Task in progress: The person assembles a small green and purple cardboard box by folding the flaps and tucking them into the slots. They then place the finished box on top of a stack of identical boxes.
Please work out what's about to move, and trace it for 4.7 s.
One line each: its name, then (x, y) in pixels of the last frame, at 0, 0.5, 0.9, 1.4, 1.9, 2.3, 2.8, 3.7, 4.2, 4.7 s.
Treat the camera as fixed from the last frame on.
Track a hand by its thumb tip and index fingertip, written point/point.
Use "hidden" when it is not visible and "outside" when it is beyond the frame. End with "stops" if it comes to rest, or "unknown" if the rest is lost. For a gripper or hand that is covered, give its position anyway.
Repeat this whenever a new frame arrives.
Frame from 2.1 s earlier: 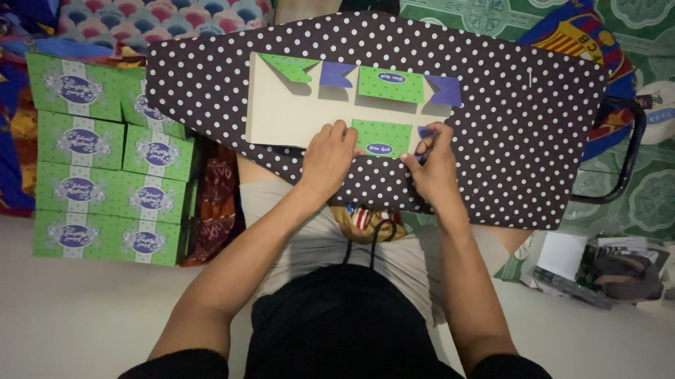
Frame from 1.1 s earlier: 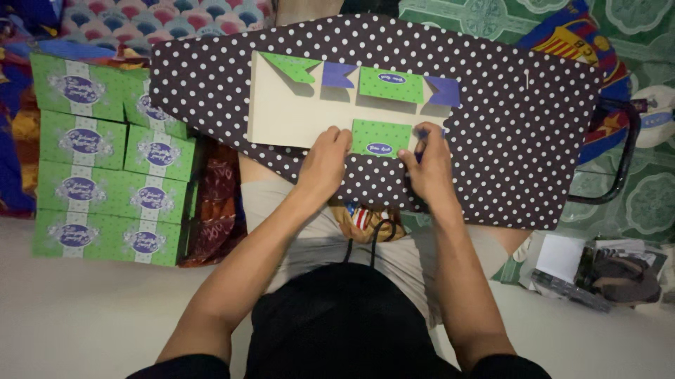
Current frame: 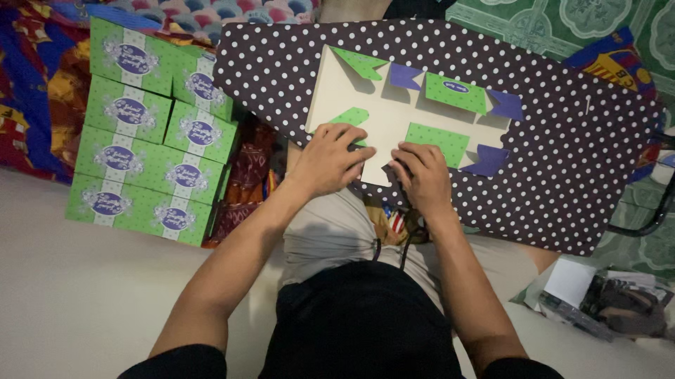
green and purple cardboard box: (411, 116) (411, 117) (410, 115) (411, 114) (409, 116) (408, 115) (409, 108) (398, 107) (390, 109) (388, 110)
left hand: (358, 167)/(371, 153) (378, 146)/(369, 140) (376, 146)/(367, 131) (377, 148)/(368, 133) (377, 150)/(367, 135) (377, 150)/(371, 136) (397, 146)/(401, 127) (412, 146)/(429, 141) (414, 144)/(424, 140) (418, 143)/(421, 139)
right hand: (392, 164)/(395, 152) (397, 149)/(410, 144) (378, 151)/(407, 136) (396, 154)/(415, 141) (387, 154)/(410, 140) (395, 152)/(410, 144) (469, 159)/(481, 150) (452, 163)/(455, 153) (446, 160)/(449, 152) (448, 157)/(450, 152)

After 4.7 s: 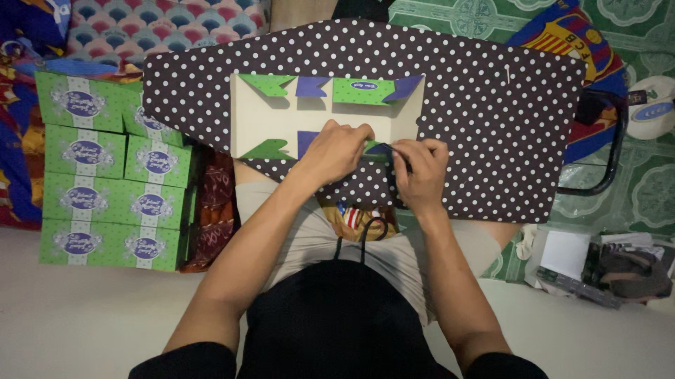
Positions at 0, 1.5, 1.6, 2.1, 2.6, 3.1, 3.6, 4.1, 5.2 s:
green and purple cardboard box: (329, 116) (327, 117) (327, 115) (320, 108) (307, 91) (335, 79) (392, 99) (403, 115) (405, 115)
left hand: (364, 143)/(368, 139) (343, 157)/(358, 146) (345, 155)/(360, 146) (337, 167)/(353, 157) (335, 146)/(336, 138) (359, 146)/(352, 138) (347, 155)/(360, 142) (347, 145)/(339, 136) (351, 160)/(366, 147)
right hand: (396, 152)/(395, 147) (383, 158)/(381, 153) (380, 161)/(377, 155) (394, 146)/(397, 136) (386, 139)/(388, 126) (358, 169)/(361, 156) (371, 156)/(383, 125) (375, 150)/(379, 143) (370, 158)/(376, 144)

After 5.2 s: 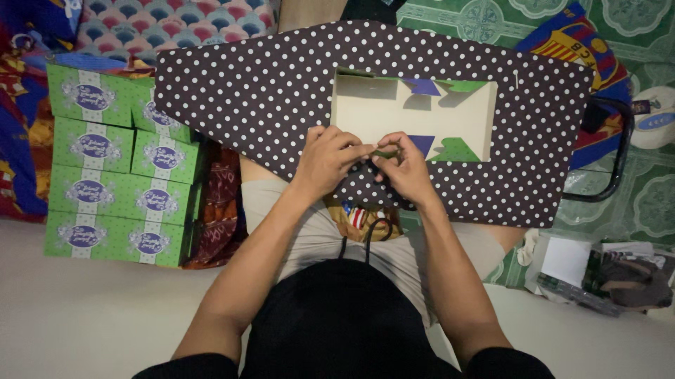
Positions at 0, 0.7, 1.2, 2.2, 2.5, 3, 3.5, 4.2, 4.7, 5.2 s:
green and purple cardboard box: (412, 117) (414, 118) (414, 117) (415, 116) (407, 113) (400, 111) (391, 109) (397, 111) (413, 117) (402, 106)
left hand: (358, 160)/(373, 148) (369, 163)/(362, 160) (373, 163)/(369, 151) (361, 153)/(363, 144) (360, 154)/(363, 149) (362, 156)/(364, 150) (365, 161)/(363, 145) (346, 140)/(339, 130) (366, 156)/(375, 143) (365, 123)/(369, 97)
right hand: (375, 159)/(381, 146) (381, 159)/(382, 156) (381, 159)/(382, 157) (419, 160)/(418, 152) (391, 157)/(388, 147) (385, 160)/(379, 144) (373, 160)/(374, 145) (393, 148)/(399, 136) (385, 164)/(388, 161) (394, 159)/(394, 155)

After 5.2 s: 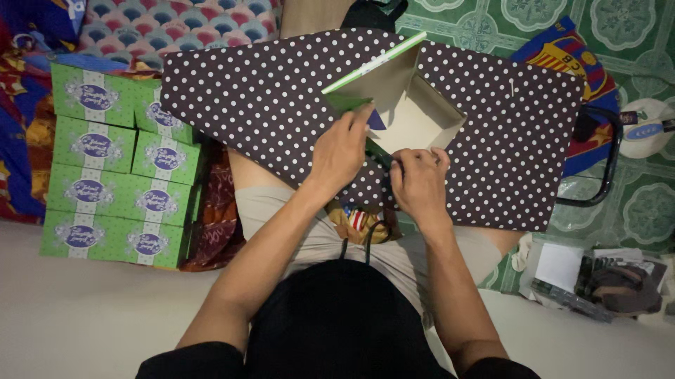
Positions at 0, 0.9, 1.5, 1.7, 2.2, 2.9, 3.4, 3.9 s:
green and purple cardboard box: (403, 112) (409, 112) (417, 117) (418, 118) (419, 119) (422, 119) stops
left hand: (367, 128)/(371, 103) (375, 143)/(374, 135) (374, 154)/(385, 140) (375, 154)/(385, 142) (373, 155)/(388, 144) (377, 158)/(378, 148) (372, 156)/(372, 141) (372, 155)/(371, 144)
right hand: (395, 163)/(394, 160) (399, 156)/(398, 149) (396, 158)/(397, 151) (395, 160)/(395, 151) (392, 162)/(394, 155) (397, 153)/(410, 140) (393, 149)/(399, 147) (389, 156)/(395, 149)

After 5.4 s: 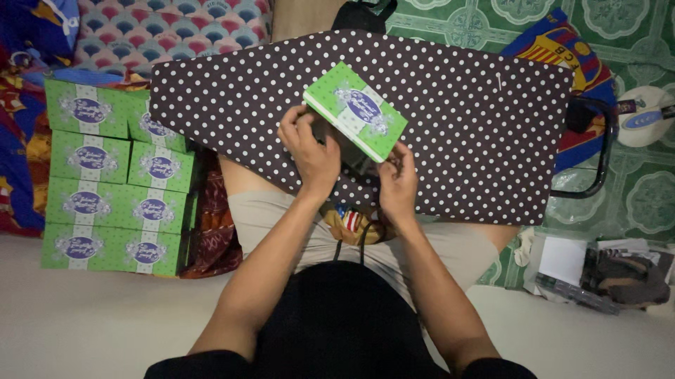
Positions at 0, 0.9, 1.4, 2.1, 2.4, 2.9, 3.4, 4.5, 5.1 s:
left hand: (326, 132)/(315, 116) (362, 163)/(363, 151) (369, 158)/(371, 145) (367, 157)/(365, 153) (369, 161)/(367, 152) (366, 152)/(362, 154) (368, 157)/(367, 147) (359, 162)/(362, 152) (310, 108)/(284, 79)
right hand: (382, 159)/(390, 140) (381, 151)/(412, 116) (386, 137)/(409, 107) (387, 147)/(399, 112) (374, 151)/(395, 115) (383, 141)/(403, 112) (370, 147)/(397, 115) (378, 150)/(401, 120) (381, 141)/(394, 124)

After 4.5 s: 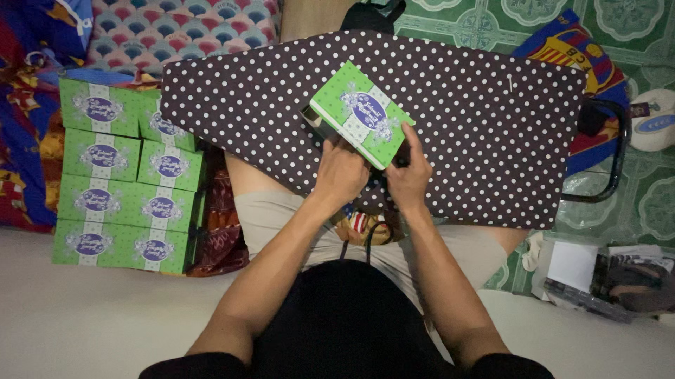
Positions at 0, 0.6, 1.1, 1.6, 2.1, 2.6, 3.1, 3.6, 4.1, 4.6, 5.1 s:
green and purple cardboard box: (358, 119) (353, 118) (379, 125) (401, 145) (403, 150) (407, 150) (408, 149) (403, 145) (402, 140) (361, 118) (357, 119)
left hand: (364, 163)/(367, 154) (315, 110)/(290, 81) (373, 146)/(374, 135) (401, 184)/(407, 172) (396, 174)/(404, 162) (397, 173)/(404, 161) (393, 172)/(397, 165) (385, 172)/(385, 162) (389, 181)/(385, 162) (347, 148)/(334, 132) (304, 142)/(307, 125)
right hand: (383, 151)/(406, 121) (386, 142)/(399, 126) (414, 160)/(426, 138) (413, 188)/(438, 160) (418, 191)/(432, 160) (428, 192)/(438, 172) (436, 189)/(443, 169) (416, 184)/(428, 165) (388, 173)/(416, 149) (365, 171)/(370, 129) (328, 153)/(321, 113)

